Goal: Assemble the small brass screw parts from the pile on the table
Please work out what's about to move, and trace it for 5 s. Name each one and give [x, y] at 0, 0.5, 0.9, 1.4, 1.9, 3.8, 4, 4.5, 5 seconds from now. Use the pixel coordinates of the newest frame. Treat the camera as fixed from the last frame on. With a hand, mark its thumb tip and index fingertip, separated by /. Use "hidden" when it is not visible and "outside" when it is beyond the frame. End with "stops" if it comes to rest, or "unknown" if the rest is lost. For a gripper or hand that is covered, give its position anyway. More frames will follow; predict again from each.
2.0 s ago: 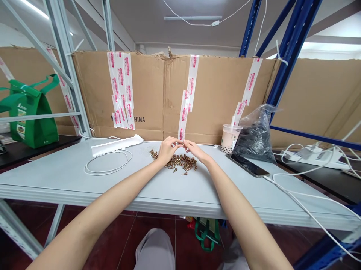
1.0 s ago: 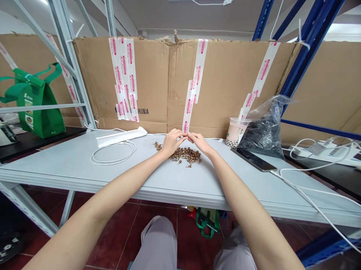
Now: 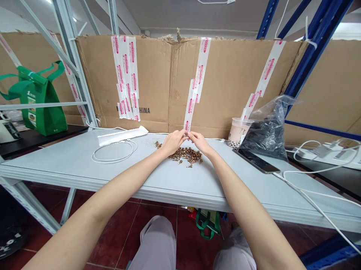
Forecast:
left hand: [188, 137]/[186, 136] [188, 136]/[185, 138] [187, 136]/[187, 135] [187, 135]/[186, 136] [186, 135]/[185, 133] [143, 141]/[140, 138] [142, 142]/[139, 138] [145, 143]/[139, 139] [145, 143]/[143, 141]
right hand: [188, 132]/[189, 140] [188, 132]/[188, 139] [189, 131]/[188, 139] [188, 130]/[188, 139] [190, 129]/[188, 138] [207, 149]/[206, 149] stops

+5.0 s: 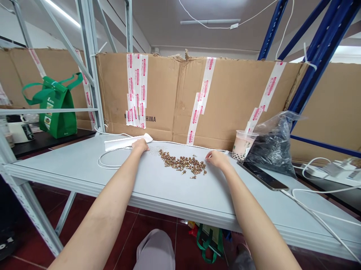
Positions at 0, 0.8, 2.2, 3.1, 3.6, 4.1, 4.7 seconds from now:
small brass screw: hidden [205, 160] [189, 150] [193, 148] stops
left hand: [149, 150]/[147, 149] [147, 151]/[148, 149] [190, 150]/[189, 149] [191, 148]/[192, 147] [191, 148]/[192, 147] [191, 149]/[192, 147] [193, 151]/[193, 150]
right hand: [209, 160]/[207, 159] [209, 160]/[207, 159] [189, 151]/[192, 151] [194, 144]/[194, 153] stops

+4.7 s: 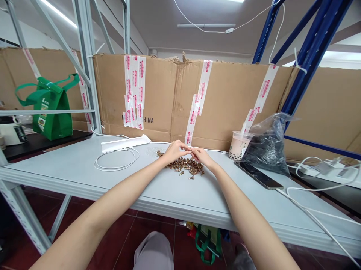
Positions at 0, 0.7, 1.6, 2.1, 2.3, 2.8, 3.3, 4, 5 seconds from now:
small brass screw: hidden hidden hidden hidden [200, 161] [201, 162] [194, 154] [187, 152] [187, 148]
left hand: [191, 152]/[191, 151] [190, 152]/[190, 150] [161, 144]/[159, 142] [148, 148]/[147, 146] [148, 151]/[146, 148] [145, 154]/[145, 151] [159, 144]/[157, 144] [185, 149]/[183, 152] [188, 149]/[188, 148]
right hand: [191, 146]/[193, 156] [190, 148]/[191, 155] [201, 160]/[204, 159] [198, 162]/[197, 163] [200, 162]/[198, 163] [203, 163]/[201, 164] [194, 154]/[194, 154] [188, 153]/[189, 152] [188, 149]/[188, 151]

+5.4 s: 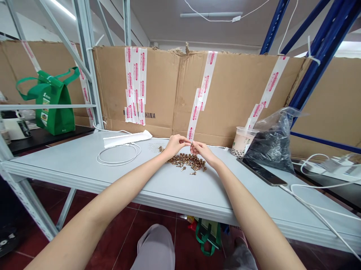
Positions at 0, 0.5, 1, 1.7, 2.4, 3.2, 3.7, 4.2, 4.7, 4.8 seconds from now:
small brass screw: [191, 143] [193, 141] [192, 140] [194, 142] [194, 143] [193, 145] [210, 150] hidden hidden hidden
left hand: [191, 144]/[191, 143] [194, 144]/[193, 142] [193, 142]/[192, 140] [195, 144]/[195, 142] [195, 146]/[196, 144] [194, 148]/[195, 146] [187, 146]/[186, 142] [178, 143]/[178, 143] stops
right hand: [192, 142]/[192, 150] [195, 139]/[196, 147] [195, 139]/[196, 147] [196, 139]/[200, 149] [196, 140]/[197, 148] [195, 142]/[196, 151] [209, 148]/[209, 154] [199, 157]/[193, 153] [208, 155]/[207, 156] [216, 154]/[214, 155]

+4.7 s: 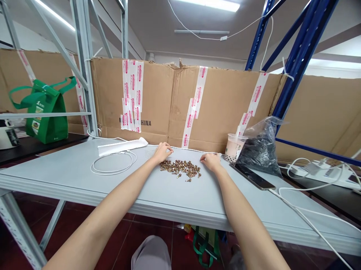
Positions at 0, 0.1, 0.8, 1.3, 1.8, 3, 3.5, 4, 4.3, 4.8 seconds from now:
small brass screw: hidden hidden [187, 161] [194, 159] [191, 157] [189, 157] [182, 155] [184, 150] stops
left hand: [172, 151]/[173, 152] [172, 151]/[173, 152] [153, 147]/[153, 147] [142, 151]/[143, 150] [143, 150]/[144, 149] [152, 147]/[150, 146] [183, 154]/[182, 154] [185, 151]/[183, 150] stops
right hand: [203, 161]/[201, 162] [210, 160]/[207, 161] [193, 164]/[188, 163] [197, 160]/[193, 159] [193, 158]/[191, 157] [192, 157]/[189, 157] [184, 155]/[182, 155] [187, 151]/[184, 151] stops

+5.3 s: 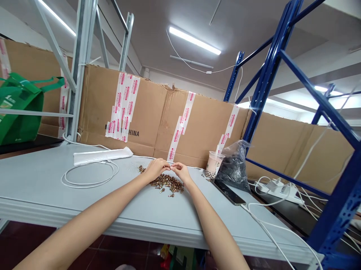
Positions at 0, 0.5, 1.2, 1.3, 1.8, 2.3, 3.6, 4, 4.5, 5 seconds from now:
right hand: [170, 167]/[171, 167] [171, 164]/[171, 172] [173, 165]/[173, 172] [174, 164]/[175, 174] [173, 165]/[177, 175] [174, 164]/[177, 173] [172, 164]/[174, 171] [172, 164]/[172, 171] stops

